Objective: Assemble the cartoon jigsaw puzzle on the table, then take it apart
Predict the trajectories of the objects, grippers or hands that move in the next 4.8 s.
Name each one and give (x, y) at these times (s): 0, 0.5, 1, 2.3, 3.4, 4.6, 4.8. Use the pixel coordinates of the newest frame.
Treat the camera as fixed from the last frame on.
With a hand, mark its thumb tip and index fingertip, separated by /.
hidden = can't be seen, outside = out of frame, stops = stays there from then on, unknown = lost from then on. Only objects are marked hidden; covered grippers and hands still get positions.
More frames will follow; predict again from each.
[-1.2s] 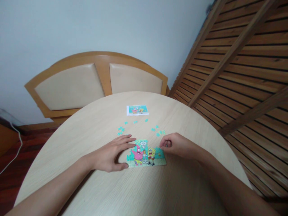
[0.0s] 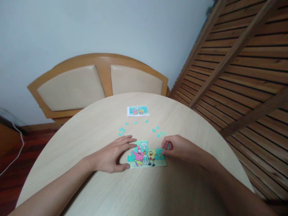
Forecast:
left hand: (126, 167)/(138, 146) (126, 167)/(138, 147) (127, 168)/(138, 147) (124, 162)/(137, 148) (129, 156)/(133, 151) (121, 151)/(119, 151) (122, 152)/(122, 152)
right hand: (164, 153)/(164, 152) (164, 153)/(165, 152) (165, 153)/(165, 151) (165, 153)/(163, 154) (160, 155)/(158, 154) (135, 158)/(132, 156) (134, 159)/(132, 157)

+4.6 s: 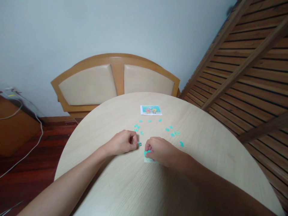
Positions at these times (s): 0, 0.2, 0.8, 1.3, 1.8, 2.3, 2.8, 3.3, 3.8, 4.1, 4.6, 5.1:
dark teal patterned puzzle piece: (140, 144) (140, 146) (144, 151) (146, 153) (145, 153) hidden hidden hidden hidden hidden hidden hidden
left hand: (137, 146)/(135, 146) (137, 147)/(138, 147) (146, 148)/(149, 153) (147, 152)/(148, 153) (145, 151)/(145, 150) (155, 174)/(164, 161) (154, 167)/(163, 162) (152, 165)/(163, 163) (152, 164)/(164, 162) (153, 165)/(165, 162) (152, 164)/(164, 162) (152, 161)/(158, 159)
right hand: (149, 154)/(146, 152) (148, 155)/(146, 153) (152, 152)/(151, 152) (157, 168)/(158, 174) (157, 167)/(155, 172) (173, 145)/(172, 145) (179, 146)/(171, 145) (176, 146)/(172, 149) (176, 148)/(171, 141) (177, 147)/(175, 142) (188, 141)/(188, 142) (180, 146)/(183, 146)

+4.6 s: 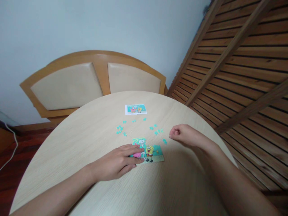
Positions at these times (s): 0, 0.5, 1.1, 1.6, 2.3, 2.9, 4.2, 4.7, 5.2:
turquoise puzzle piece: (165, 142) (163, 140) (163, 142) (153, 141) (127, 149) (127, 150) (129, 149) hidden hidden
left hand: (134, 166)/(146, 162) (134, 163)/(140, 159) (126, 156)/(130, 149) (125, 150)/(129, 145) (129, 162)/(131, 135) (129, 161)/(130, 136) (129, 145)/(132, 135) (129, 164)/(134, 141) (129, 165)/(137, 143)
right hand: (171, 137)/(172, 138) (164, 143)/(167, 142) (166, 143)/(167, 144) (155, 140)/(153, 143) (129, 146)/(125, 149) (131, 147)/(127, 152) (150, 127)/(148, 127) (135, 122)/(135, 121) (137, 123)/(135, 120)

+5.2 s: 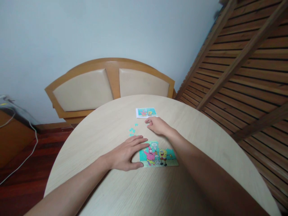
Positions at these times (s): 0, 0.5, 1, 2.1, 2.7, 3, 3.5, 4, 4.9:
pale turquoise puzzle piece: (148, 125) (169, 143) (171, 146) (173, 146) (172, 147) (170, 146) stops
left hand: (142, 167)/(150, 146) (145, 173)/(156, 160) stops
right hand: (148, 126)/(145, 123) (169, 143)/(167, 144) (171, 145)/(169, 146) (174, 147)/(174, 147) (177, 147)/(172, 147) (173, 146)/(172, 146) (171, 136)/(169, 136) (167, 140)/(166, 137) (171, 132)/(167, 128)

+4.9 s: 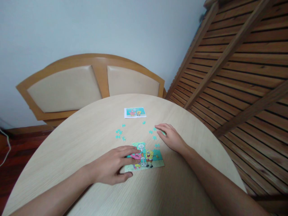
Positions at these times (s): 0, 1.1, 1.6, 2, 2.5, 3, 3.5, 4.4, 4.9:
partly assembled cartoon jigsaw puzzle: (144, 157) (144, 157) (144, 157) (138, 159) stops
pale turquoise puzzle piece: (157, 146) (157, 146) (157, 146) (156, 146) (155, 147) (154, 147) stops
turquoise puzzle piece: (144, 123) (144, 123) (144, 124) (145, 138) (151, 140) hidden hidden (156, 143) (156, 143)
turquoise puzzle piece: (155, 129) (161, 142) hidden hidden hidden hidden hidden (162, 142) (162, 145)
left hand: (129, 176)/(142, 163) (130, 176)/(143, 163) (129, 176)/(140, 164) (125, 176)/(135, 167) (141, 196)/(152, 168) (142, 203)/(152, 172) stops
right hand: (158, 131)/(155, 127) (164, 143)/(160, 142) (144, 125)/(144, 123) (145, 140)/(144, 138) (149, 144)/(151, 141) (153, 148)/(151, 147) (152, 148)/(150, 147) (162, 144)/(163, 141) (166, 144)/(161, 143)

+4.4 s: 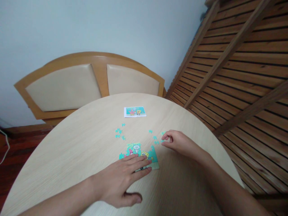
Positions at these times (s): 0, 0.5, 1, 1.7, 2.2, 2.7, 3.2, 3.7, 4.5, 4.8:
turquoise puzzle piece: (155, 138) (155, 138) (155, 138) (155, 138) (155, 138) (155, 138) (156, 142) (152, 143) stops
right hand: (162, 143)/(162, 141) (166, 143)/(161, 142) (163, 146)/(163, 143) (154, 143)/(153, 141) (161, 140)/(159, 141) (157, 139)/(156, 136) (158, 142)/(157, 141) (153, 140)/(152, 143) (153, 141)/(151, 144) (155, 144)/(153, 143)

